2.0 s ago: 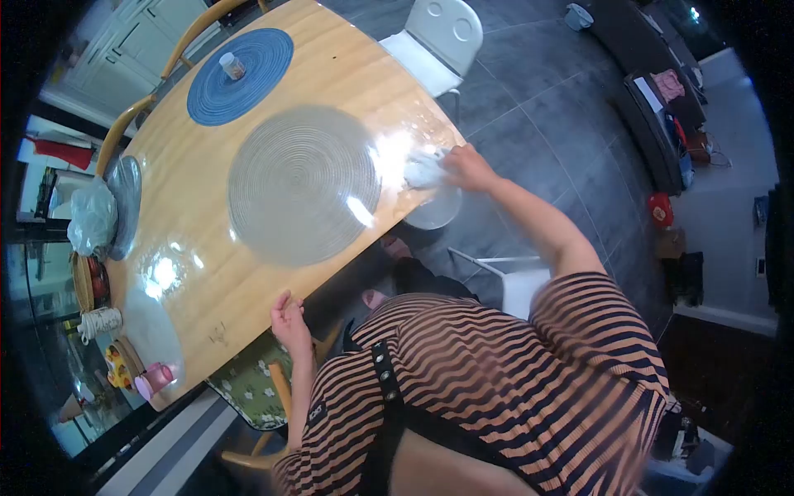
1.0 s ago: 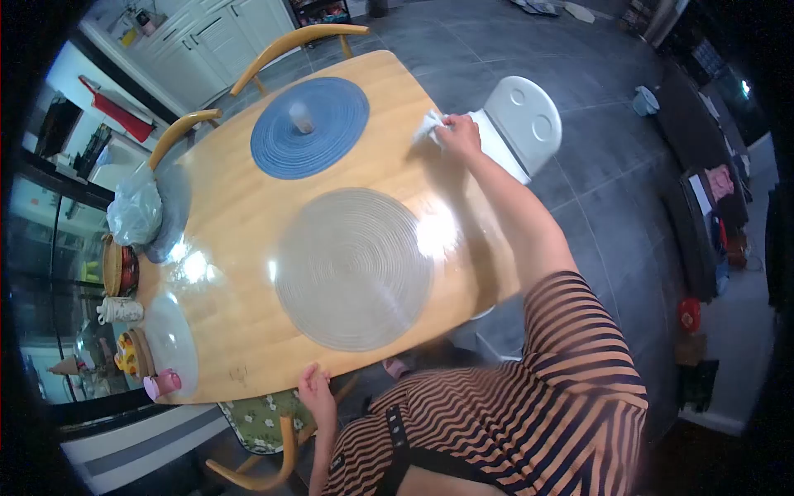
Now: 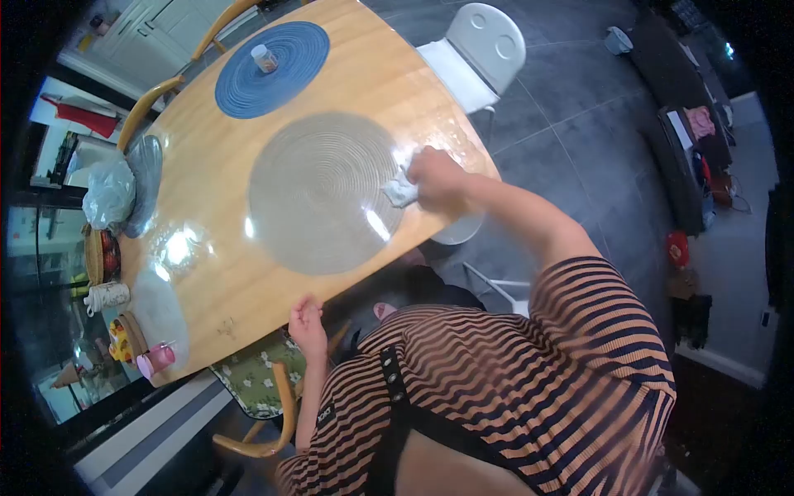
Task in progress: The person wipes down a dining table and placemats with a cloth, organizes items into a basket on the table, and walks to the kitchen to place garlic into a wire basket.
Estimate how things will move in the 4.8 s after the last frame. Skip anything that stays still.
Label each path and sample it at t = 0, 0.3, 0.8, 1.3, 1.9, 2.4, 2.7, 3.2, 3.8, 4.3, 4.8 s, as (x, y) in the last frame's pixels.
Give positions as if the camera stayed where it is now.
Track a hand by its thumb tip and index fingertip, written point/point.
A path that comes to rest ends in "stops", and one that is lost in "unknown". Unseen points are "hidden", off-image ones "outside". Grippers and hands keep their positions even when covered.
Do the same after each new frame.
white cloth: (399, 188) (457, 212) (488, 207) (269, 268) (237, 292) (158, 350) (133, 272) (129, 266) (127, 268) (155, 309) (196, 373)
pink cup with lilac lid: (155, 361) (155, 361) (155, 361) (155, 361) (151, 364) (153, 383) stops
left hand: (311, 306)/(308, 297) (313, 327)/(309, 317) (327, 328)/(321, 318) (290, 280)/(289, 260) (149, 360)/(144, 377) (145, 377)/(144, 396) (150, 380)/(147, 397) stops
right hand: (422, 186)/(417, 182) (473, 222)/(468, 221) (494, 206)/(494, 204) (286, 269)/(280, 259) (257, 308)/(240, 298) (168, 352)/(163, 346) (138, 272)/(138, 266) (135, 270)/(133, 266) (134, 272)/(134, 269) (159, 304)/(157, 300) (209, 377)/(201, 379)

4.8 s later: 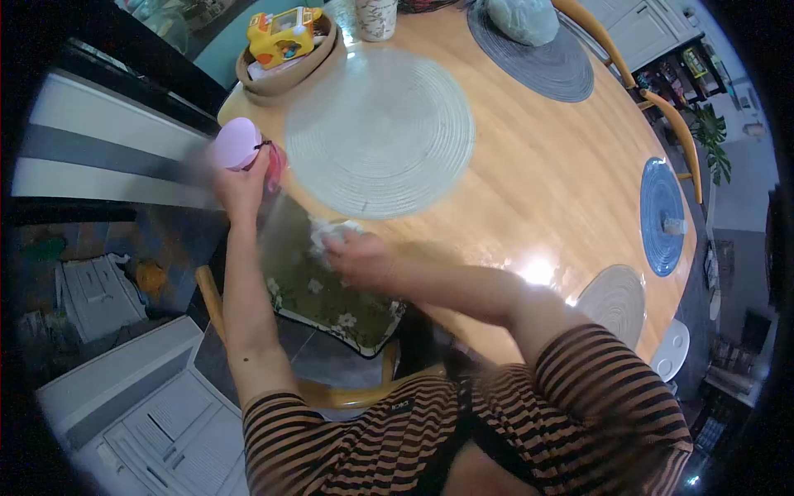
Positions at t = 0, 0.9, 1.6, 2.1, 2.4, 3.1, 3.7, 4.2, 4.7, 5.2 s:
white cloth: (331, 236) (448, 81) (591, 177) (576, 218) (522, 189) (458, 28) (607, 238) (562, 175) (437, 55) (490, 102)
pink cup with lilac lid: (248, 151) (252, 142) (311, 91) stops
left hand: (269, 148)/(224, 140) (268, 137)/(221, 129) (426, 160)/(420, 141) (565, 220)/(552, 188) (508, 217)/(520, 180) (463, 37)/(446, 23) (602, 252)/(610, 244) (569, 181)/(564, 177) (442, 66)/(432, 63) (496, 124)/(487, 115)
right hand: (344, 269)/(328, 252) (459, 102)/(461, 99) (604, 180)/(591, 168) (604, 224)/(591, 209) (612, 296)/(620, 285) (611, 302)/(622, 286) stops

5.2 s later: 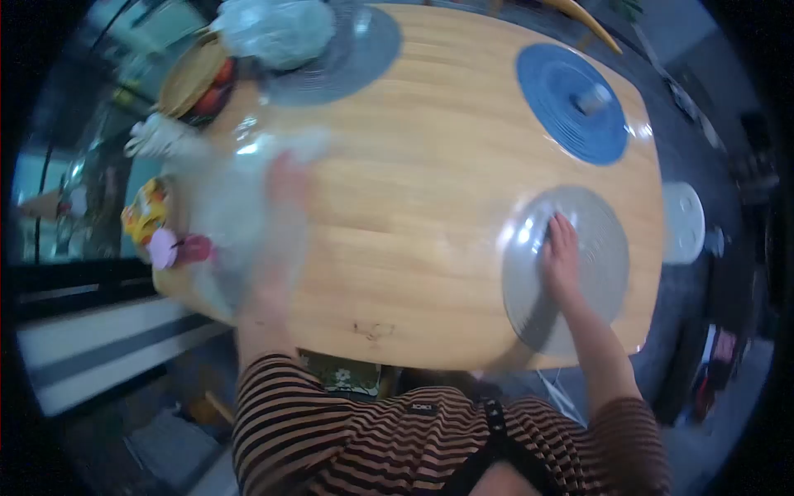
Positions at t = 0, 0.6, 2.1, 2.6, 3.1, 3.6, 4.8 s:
white cloth: (295, 151) (368, 219) (568, 308) (489, 319) (352, 298) (321, 285) (265, 184)
left hand: (312, 166)/(304, 162) (380, 241)/(365, 226) (559, 322)/(569, 302) (493, 341)/(491, 319) (372, 306)/(362, 292) (324, 307)/(312, 294) (281, 205)/(273, 200)
right hand: (552, 243)/(555, 220) (565, 241)/(569, 220) (621, 327)/(635, 314) (621, 326)/(635, 313) unknown

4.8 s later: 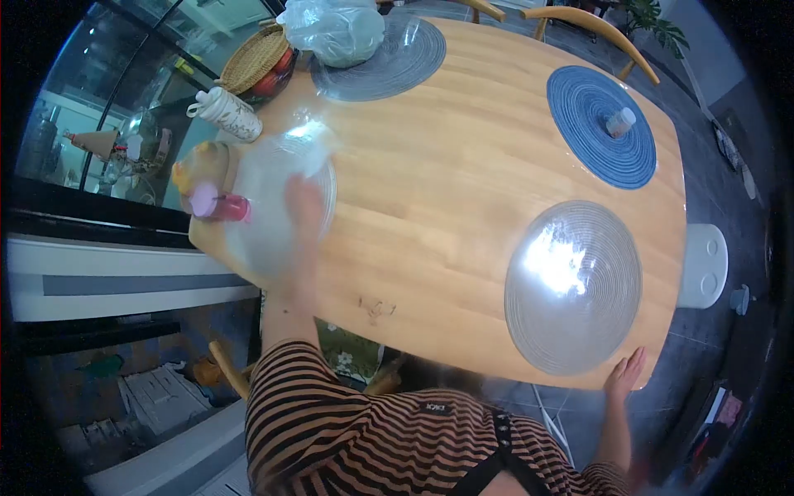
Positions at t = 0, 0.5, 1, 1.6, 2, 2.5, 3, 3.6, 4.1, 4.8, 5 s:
white cloth: (305, 161) (394, 110) (305, 144) (317, 126) (321, 122) (415, 173) (537, 231) (515, 248) (651, 365) (604, 353) (638, 371)
left hand: (316, 181)/(310, 176) (405, 120)/(400, 115) (312, 161)/(310, 160) (323, 139)/(313, 129) (325, 134)/(316, 126) (403, 170)/(403, 154) (548, 248)/(555, 226) (520, 271)/(516, 255) (646, 361)/(644, 357) (588, 383)/(608, 361) (620, 393)/(636, 377)

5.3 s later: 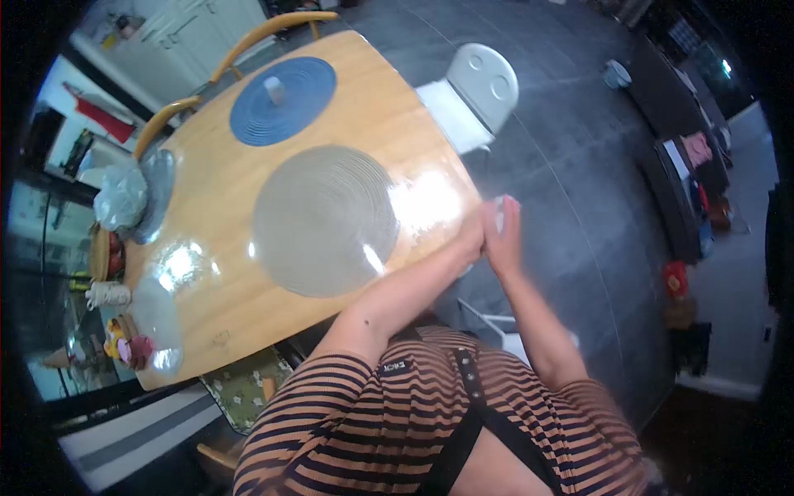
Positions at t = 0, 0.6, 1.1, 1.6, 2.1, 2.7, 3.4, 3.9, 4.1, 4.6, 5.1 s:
white cloth: (499, 215) (414, 218) (446, 148) (248, 276) (478, 197) (440, 160) (403, 184) (381, 195) (314, 263) (406, 171) (413, 169)
left hand: (491, 205)/(498, 203) (294, 302)/(300, 297) (292, 314)/(300, 307) (259, 332)/(268, 324) (281, 303)/(293, 299) (331, 281)/(342, 279) (314, 307)/(324, 300) (294, 326)/(304, 320) (283, 324)/(292, 317) (238, 342)/(245, 336) (169, 370)/(170, 368)
right hand: (484, 219)/(499, 201) (410, 257)/(405, 230) (439, 167)/(444, 147) (276, 296)/(257, 283) (461, 222)/(467, 201) (428, 185)/(428, 168) (422, 204)/(413, 187) (374, 213)/(365, 193) (326, 288)/(305, 273) (392, 192)/(393, 169) (396, 192)/(396, 170)

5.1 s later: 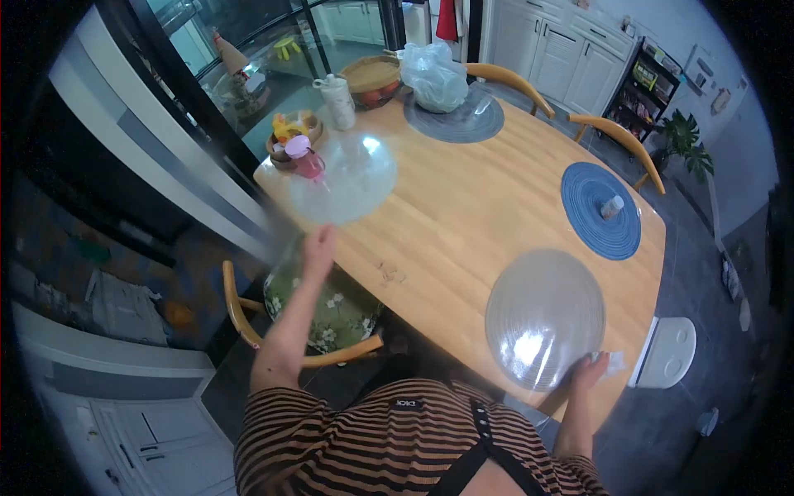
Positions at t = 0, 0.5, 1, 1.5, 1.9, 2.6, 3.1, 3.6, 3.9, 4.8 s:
white cloth: (609, 363) (544, 336) stops
round tan basket: (294, 136) (294, 136) (294, 134) (282, 125) (270, 108) (484, 279) (482, 302) (489, 305) stops
yellow toy bus: (290, 126) (290, 126) (290, 126) (277, 121) (265, 105) (484, 278) (494, 299) (568, 310) (572, 351) (566, 366)
small pale pink packet: hidden (282, 149) (282, 149) hidden hidden hidden (466, 285) (476, 294) (484, 301) (498, 289)
left hand: (331, 230)/(330, 227) (267, 161)/(266, 163) (283, 147)/(285, 151) (273, 141)/(270, 149) (252, 131)/(255, 135) (442, 276)/(440, 271) (453, 298)/(451, 294) (452, 285)/(450, 272) (466, 307)/(483, 290) (484, 277)/(495, 280)
right hand: (588, 361)/(604, 352) (516, 341)/(528, 323) (517, 341)/(528, 324) (519, 341)/(530, 325) (518, 340)/(529, 326) (515, 317)/(538, 297) (492, 321)/(524, 296) (555, 329)/(595, 311) (558, 366)/(599, 357) (550, 382)/(590, 377)

